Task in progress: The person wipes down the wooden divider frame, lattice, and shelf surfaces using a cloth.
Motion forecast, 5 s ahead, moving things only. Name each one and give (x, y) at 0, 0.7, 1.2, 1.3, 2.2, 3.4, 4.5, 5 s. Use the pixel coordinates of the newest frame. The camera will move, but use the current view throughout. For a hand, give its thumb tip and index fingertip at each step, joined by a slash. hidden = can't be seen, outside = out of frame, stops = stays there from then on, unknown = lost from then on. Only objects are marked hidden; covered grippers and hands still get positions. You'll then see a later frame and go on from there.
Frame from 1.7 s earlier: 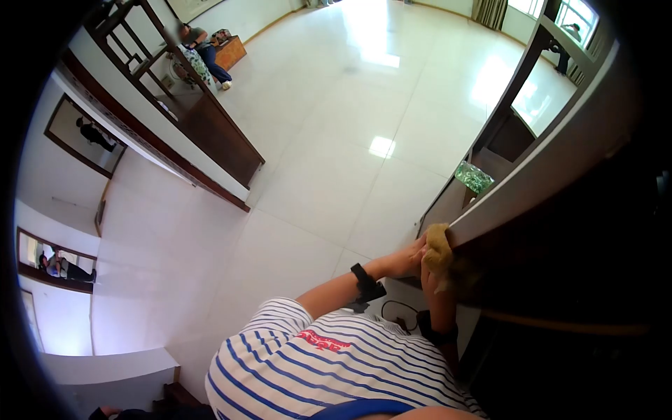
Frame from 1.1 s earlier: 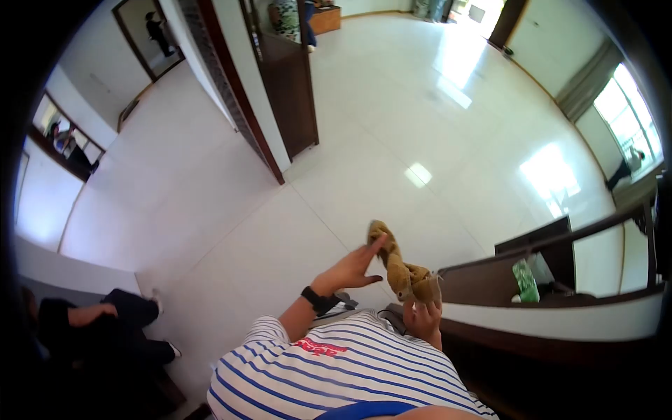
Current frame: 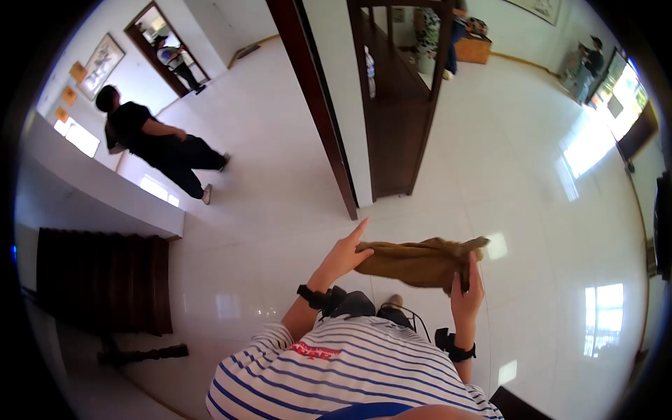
mustard brown cleaning cloth: (420, 262) (314, 89) (299, 48) (300, 49) (308, 67) (310, 84) (339, 156) (401, 114)
left hand: (371, 251)/(364, 214) (275, 111)/(259, 102) (316, 53)/(272, 45) (316, 54)/(273, 46) (320, 71)/(287, 65) (310, 83)/(286, 80) (334, 164)/(329, 179) (387, 131)/(381, 130)
right hand: (463, 270)/(474, 253) (370, 101)/(365, 95) (303, 58)/(303, 32) (303, 59)/(303, 34) (312, 75)/(309, 55) (309, 93)/(312, 62) (343, 163)/(335, 140) (418, 99)/(414, 90)

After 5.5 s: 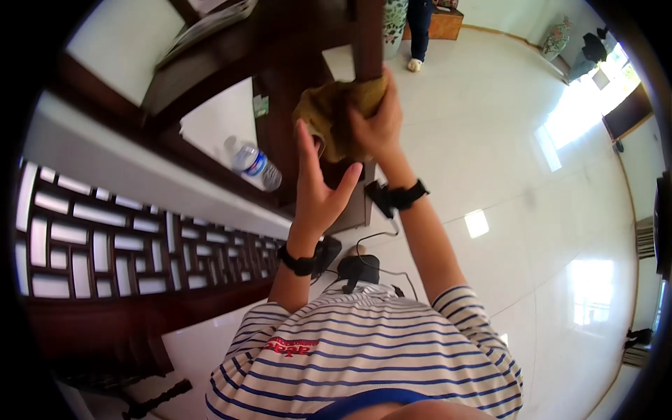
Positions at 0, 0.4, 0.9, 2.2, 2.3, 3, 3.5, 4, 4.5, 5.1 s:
mustard brown cleaning cloth: (336, 113) (357, 109) (354, 132) (359, 50) (330, 37) (323, 73) (309, 92) (309, 95) (341, 91) (341, 28)
left hand: (356, 165)/(299, 123) (363, 138)/(325, 113) (353, 162)/(314, 171) (347, 78)/(331, 69) (332, 70)/(312, 67) (344, 105)/(329, 104) (325, 92)/(308, 93) (320, 94)/(305, 93) (349, 98)/(337, 93) (340, 38)/(335, 32)
right hand: (352, 102)/(384, 64) (362, 117)/(365, 78) (386, 116)/(370, 83) (359, 29)/(353, 26) (338, 19)/(333, 16) (310, 46)/(303, 44) (305, 88)/(291, 80) (305, 91)/(295, 84) (343, 83)/(336, 77) (349, 21)/(346, 18)

